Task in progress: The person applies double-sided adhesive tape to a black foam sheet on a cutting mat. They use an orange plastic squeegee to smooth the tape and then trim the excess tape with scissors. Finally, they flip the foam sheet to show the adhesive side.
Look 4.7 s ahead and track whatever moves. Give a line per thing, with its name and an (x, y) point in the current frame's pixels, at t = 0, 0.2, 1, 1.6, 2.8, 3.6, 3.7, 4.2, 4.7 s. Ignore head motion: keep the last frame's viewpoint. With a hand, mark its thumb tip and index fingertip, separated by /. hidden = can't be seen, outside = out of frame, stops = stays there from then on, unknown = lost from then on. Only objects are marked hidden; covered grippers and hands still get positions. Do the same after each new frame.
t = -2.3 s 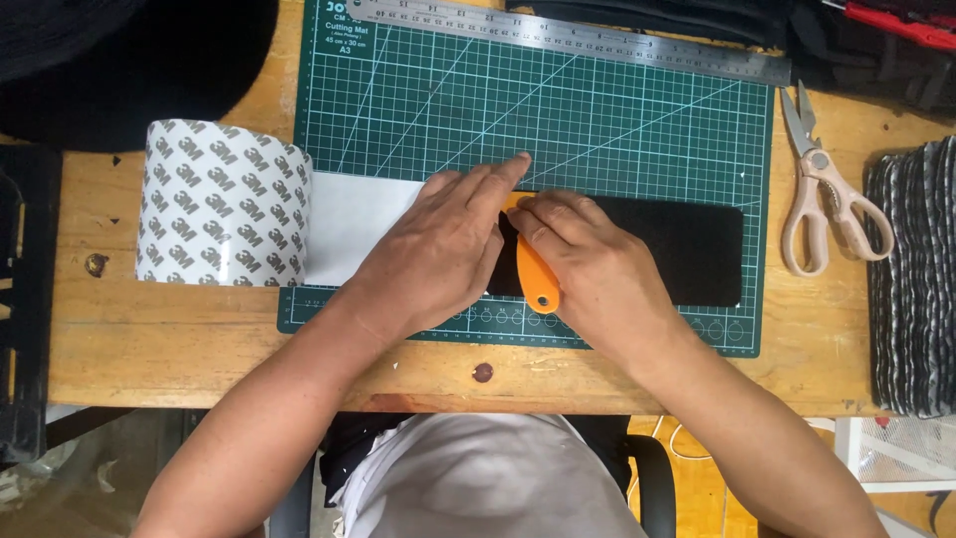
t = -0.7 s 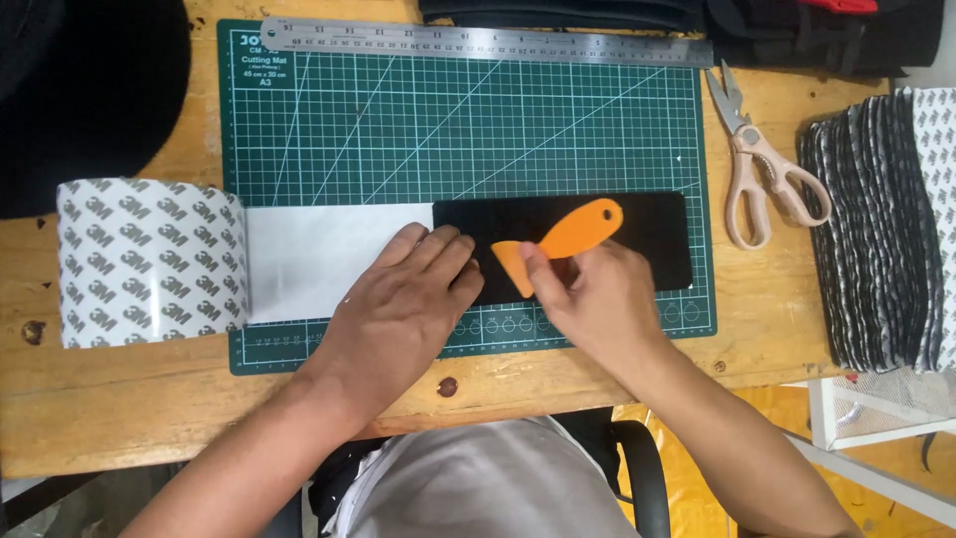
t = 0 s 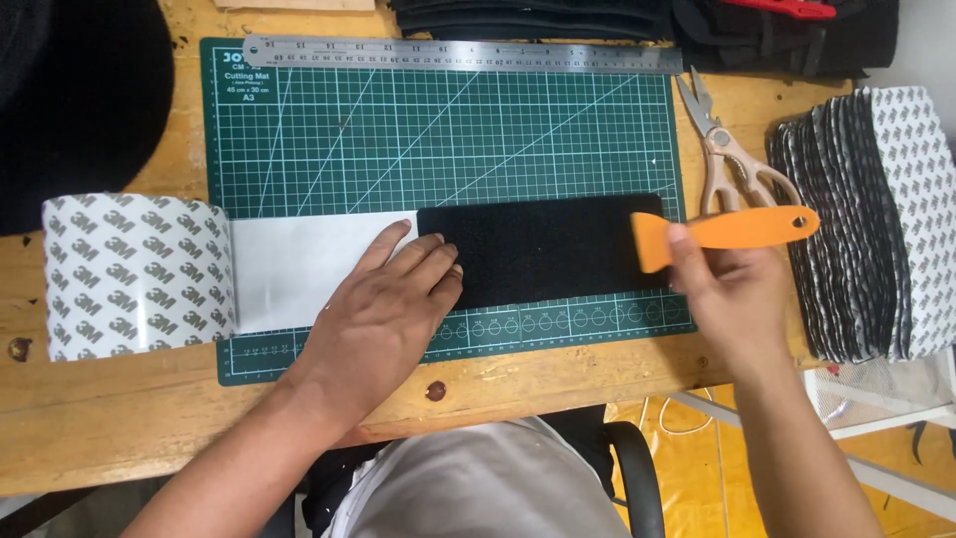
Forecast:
orange plastic squeegee: (720, 232) (572, 226) (570, 197) (716, 183) (669, 222) (761, 213) (748, 184) (614, 105) (589, 118)
left hand: (425, 297)/(456, 276) (427, 297)/(456, 276) (424, 302)/(454, 278) (442, 305)/(458, 277) (446, 308)/(457, 279) (463, 302)/(464, 276) (464, 303)/(460, 277) (465, 304)/(459, 278) (459, 291)/(466, 263)
right hand: (671, 233)/(673, 275) (529, 239)/(529, 230) (528, 209)/(542, 236) (656, 195)/(658, 209) (614, 230)/(620, 247) (709, 235)/(709, 220) (709, 214)/(694, 210) (619, 110)/(638, 116) (720, 173)/(734, 185)

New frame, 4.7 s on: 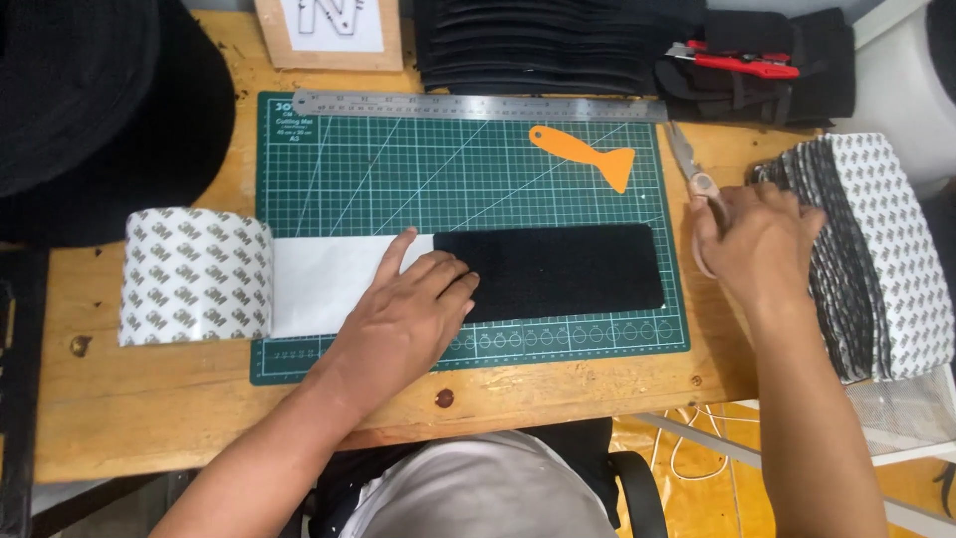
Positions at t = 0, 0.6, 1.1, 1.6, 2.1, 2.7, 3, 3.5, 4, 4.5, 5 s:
beige-handled scissors: (707, 194) (735, 215) (560, 399) (522, 427) (483, 447) (437, 422) (416, 408) (412, 392) (408, 385) (407, 381) (419, 426)
left hand: (470, 301)/(477, 277) (404, 297)/(405, 250) (420, 243)/(431, 207) (447, 218)/(430, 240) (448, 219)/(428, 236) (432, 223)/(434, 231) (426, 221)/(428, 232) (422, 219)/(423, 231) (423, 218)/(422, 231) (422, 217)/(421, 231) (433, 220)/(433, 229)
right hand: (705, 204)/(720, 216) (713, 232)/(731, 233) (578, 439)/(538, 391) (571, 469)/(501, 437) (506, 511)/(464, 459) (440, 463)/(428, 432) (424, 462)/(410, 434) (419, 446)/(411, 404) (422, 436)/(410, 384) (419, 433)/(409, 380) (452, 477)/(417, 426)

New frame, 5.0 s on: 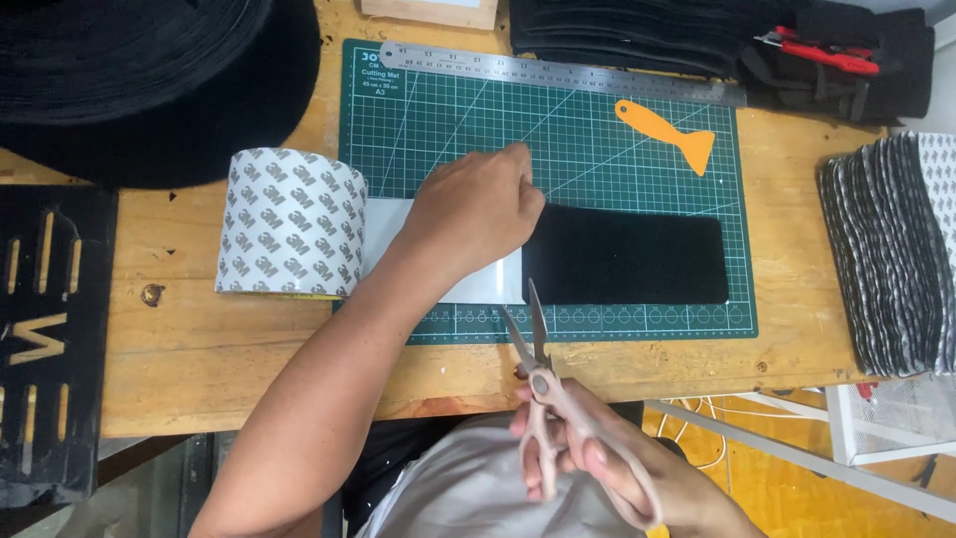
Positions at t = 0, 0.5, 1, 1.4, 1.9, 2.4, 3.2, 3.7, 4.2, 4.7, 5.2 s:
beige-handled scissors: (545, 392) (667, 329) (679, 352) (692, 360) (803, 323) (819, 317) (865, 323) (776, 323) (737, 333) (665, 379) (583, 407)
left hand: (529, 188)/(523, 198) (637, 209)/(635, 226) (658, 328)/(655, 316) (647, 285)/(658, 282) (638, 323)/(653, 321) (691, 388)/(683, 389) (685, 472)/(651, 469) (564, 467)/(565, 449) (588, 459)/(573, 436) (563, 258)/(552, 246) (545, 208)/(531, 222)
right hand: (589, 443)/(511, 395) (756, 423)/(619, 319) (776, 435)/(630, 348) (799, 452)/(640, 350) (872, 413)/(747, 312) (880, 401)/(764, 305) (928, 417)/(801, 307) (831, 413)/(722, 313) (797, 422)/(682, 322) (725, 451)/(627, 379) (627, 455)/(548, 408)

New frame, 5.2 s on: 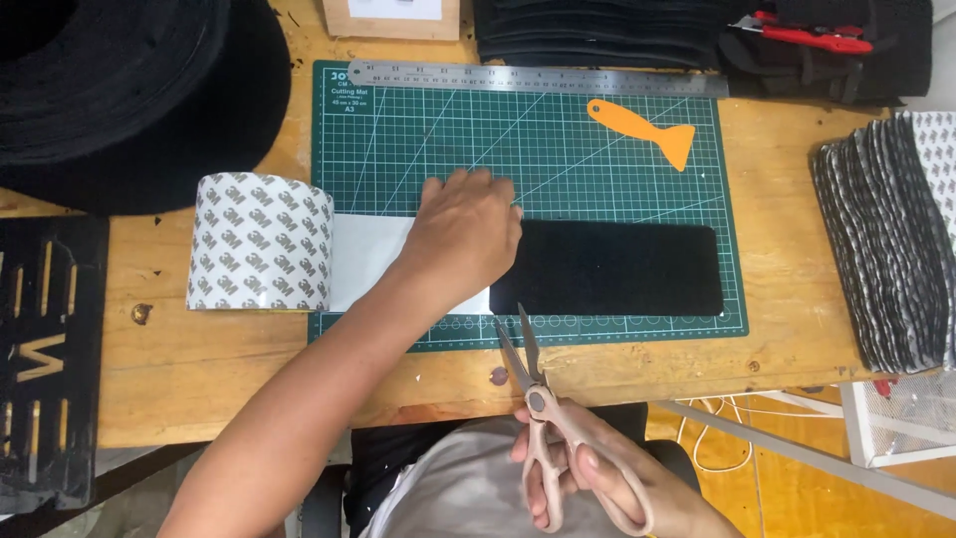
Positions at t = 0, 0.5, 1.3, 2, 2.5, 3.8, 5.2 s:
beige-handled scissors: (542, 408) (534, 404) (507, 360) (502, 342) (500, 338) (498, 331) (500, 328)
black foam sheet: (605, 267) (604, 270) (594, 234) stops
left hand: (513, 209)/(502, 224) (528, 196)/(506, 206) (515, 175)/(497, 198) stops
right hand: (579, 456)/(514, 409) (565, 445)/(506, 399) (519, 412)/(484, 362) (514, 396)/(479, 356) (512, 395)/(479, 352) (508, 385)/(479, 343) (507, 379)/(482, 343)

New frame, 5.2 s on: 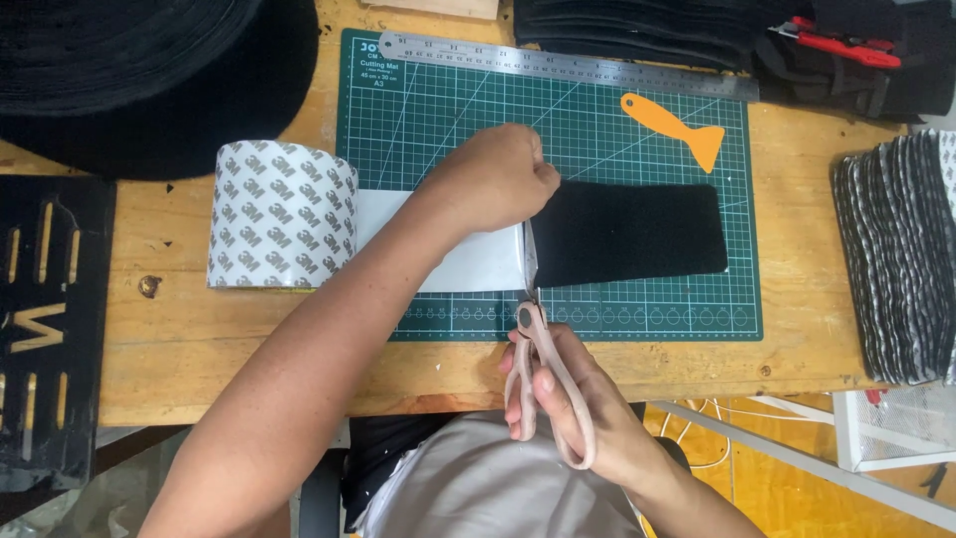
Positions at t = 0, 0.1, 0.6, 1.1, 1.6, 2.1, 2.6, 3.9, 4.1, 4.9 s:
beige-handled scissors: (532, 324) (532, 324) (532, 323) (533, 322) (533, 321) (533, 312) (532, 313) (534, 293) (536, 286) (536, 279)
right hand: (541, 377)/(509, 338) (541, 375)/(508, 344) (542, 370)/(509, 337) (540, 368)/(510, 342) (537, 366)/(514, 340) (538, 354)/(512, 334) (538, 354)/(511, 333) (534, 331)/(507, 320) (538, 321)/(506, 309) (531, 314)/(503, 308)

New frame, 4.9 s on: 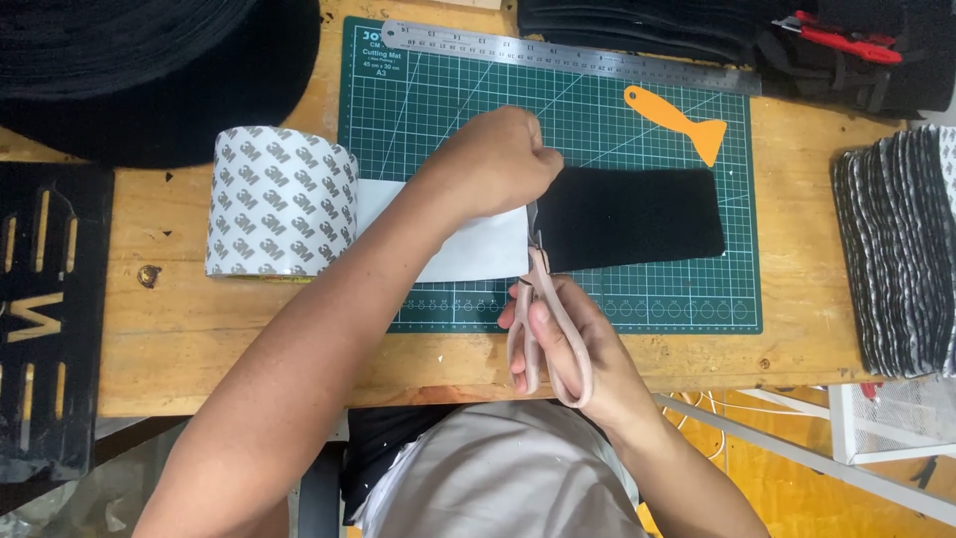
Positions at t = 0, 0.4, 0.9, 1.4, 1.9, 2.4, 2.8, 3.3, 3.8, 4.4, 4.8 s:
beige-handled scissors: (538, 271) (538, 268) (538, 259) (539, 255) (541, 250) (539, 249) (540, 245) (549, 243) (583, 246) (631, 207) (798, 176)
roll of 3M double-sided tape: (282, 203) (276, 203) (273, 202) (273, 202) (275, 203) (274, 203) (274, 203) (274, 202) (280, 202) (307, 201) (307, 201)
left hand: (544, 152)/(533, 170) (520, 120)/(515, 140) (521, 145)/(516, 142) (522, 147)/(516, 144) (521, 148)/(514, 146) (519, 146)/(513, 143) (515, 144)/(511, 145) (517, 137)/(512, 143) (508, 116)/(510, 139) (549, 52)/(515, 123) (420, 180)/(352, 121)
right hand: (533, 305)/(504, 299) (537, 307)/(517, 308) (537, 300)/(526, 304) (533, 292)/(519, 303) (542, 286)/(536, 290) (540, 288)/(536, 299) (545, 282)/(541, 291) (561, 279)/(551, 285) (649, 267)/(571, 268) (634, 246)/(590, 223) (753, 224)/(769, 186)

